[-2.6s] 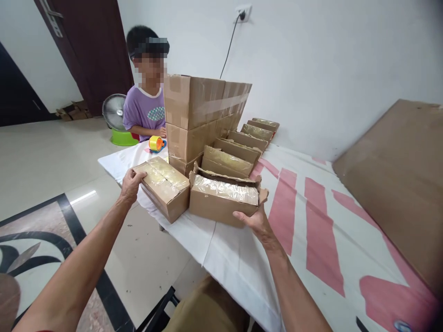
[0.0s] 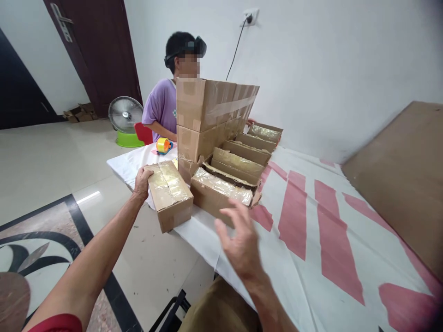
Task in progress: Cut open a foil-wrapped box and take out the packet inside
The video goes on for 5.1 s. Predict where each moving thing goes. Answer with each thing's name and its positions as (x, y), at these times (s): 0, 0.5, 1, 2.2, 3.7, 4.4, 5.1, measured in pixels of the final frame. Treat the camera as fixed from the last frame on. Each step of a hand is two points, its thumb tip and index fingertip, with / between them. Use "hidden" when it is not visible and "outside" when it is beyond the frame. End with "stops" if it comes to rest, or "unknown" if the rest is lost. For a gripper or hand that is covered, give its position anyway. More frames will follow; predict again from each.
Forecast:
foil-taped cardboard box: (170, 195) (199, 230) (281, 275) (313, 297) (311, 294) (326, 306) (327, 307)
green utility knife: outside outside outside (388, 325) outside outside outside
left hand: (153, 172)/(151, 169) (160, 220)/(166, 211) (252, 289)/(242, 255) (275, 256)/(280, 240) (277, 260)/(275, 238) (302, 297)/(278, 268) (303, 300)/(289, 276)
right hand: (216, 218)/(218, 207) (238, 261)/(241, 231) unknown

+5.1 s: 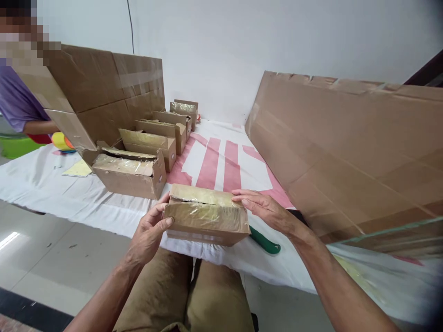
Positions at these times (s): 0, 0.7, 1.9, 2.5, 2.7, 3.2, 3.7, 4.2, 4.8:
green utility knife: (262, 240) (257, 238) (282, 215) (261, 239) (266, 241) (269, 243) (264, 243) (250, 244) (250, 244)
left hand: (173, 217)/(173, 207) (177, 206)/(175, 210) (177, 205)/(172, 214) (175, 224)/(173, 226) (173, 230)/(171, 230) (170, 230)/(168, 230) (168, 229)/(172, 232) (150, 231)/(163, 230) (189, 211)/(185, 212)
right hand: (240, 201)/(230, 202) (253, 237)/(248, 228) (280, 212)/(295, 222) (262, 230)/(259, 226) (268, 230)/(263, 226) (274, 249)/(271, 241) (223, 221)/(214, 218) (221, 198)/(213, 189) (219, 201)/(213, 188)

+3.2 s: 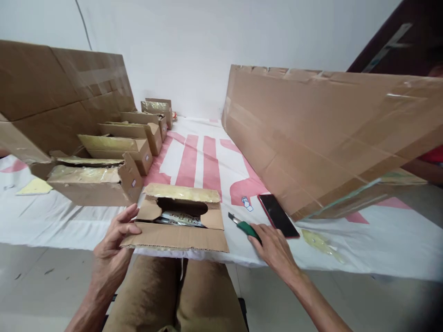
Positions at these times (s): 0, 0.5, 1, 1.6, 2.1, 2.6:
foil-taped cardboard box: (179, 222) (163, 222) (182, 215) (175, 217) (170, 214) (168, 214)
green utility knife: (246, 229) (235, 231) (200, 237) stops
left hand: (141, 234)/(140, 235) (139, 234)/(144, 236) (119, 240)/(131, 236) (161, 212)/(158, 214) (150, 222)/(150, 208) (153, 230)/(149, 205)
right hand: (252, 233)/(250, 226) (194, 216)/(187, 214) (197, 193)/(189, 186) (195, 197)/(188, 184) (193, 209)/(195, 211) (229, 215)/(227, 210)

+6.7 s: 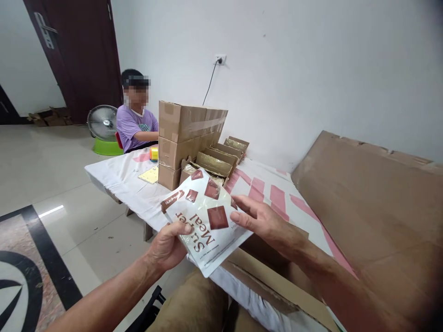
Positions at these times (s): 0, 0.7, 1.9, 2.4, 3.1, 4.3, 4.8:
foil-taped cardboard box: (273, 272) (273, 272) (273, 272) (276, 265) (278, 266) (273, 261) (278, 266)
white and brown printed packet: (206, 221) (191, 194) (203, 192) stops
left hand: (192, 228)/(201, 203) (187, 204)/(182, 193) (199, 242)/(199, 224) (242, 265)/(236, 225) (239, 266)/(239, 230) (240, 236)/(230, 221) (241, 236)/(235, 224)
right hand: (228, 213)/(223, 204) (196, 191)/(198, 190) (361, 272)/(350, 272) (343, 320)/(328, 282) outside/(328, 297) (326, 295)/(316, 290) (335, 272)/(319, 249)

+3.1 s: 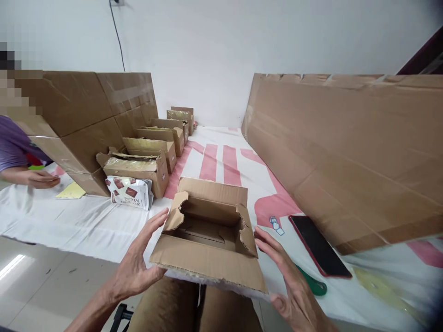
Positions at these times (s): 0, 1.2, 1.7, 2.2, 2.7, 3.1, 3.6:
foil-taped cardboard box: (210, 234) (210, 229) (214, 231) (205, 227) (111, 211) (117, 208) (117, 208)
left hand: (167, 257)/(165, 216) (169, 221)/(162, 207) (171, 220)/(169, 208) (158, 231)/(156, 210) (64, 213)/(64, 203) (105, 237)/(86, 228) (124, 228)/(97, 216)
right hand: (269, 296)/(255, 241) (254, 240)/(250, 235) (258, 215)/(249, 196) (226, 242)/(233, 212) (132, 226)/(146, 191) (151, 240)/(159, 208) (154, 243)/(155, 211)

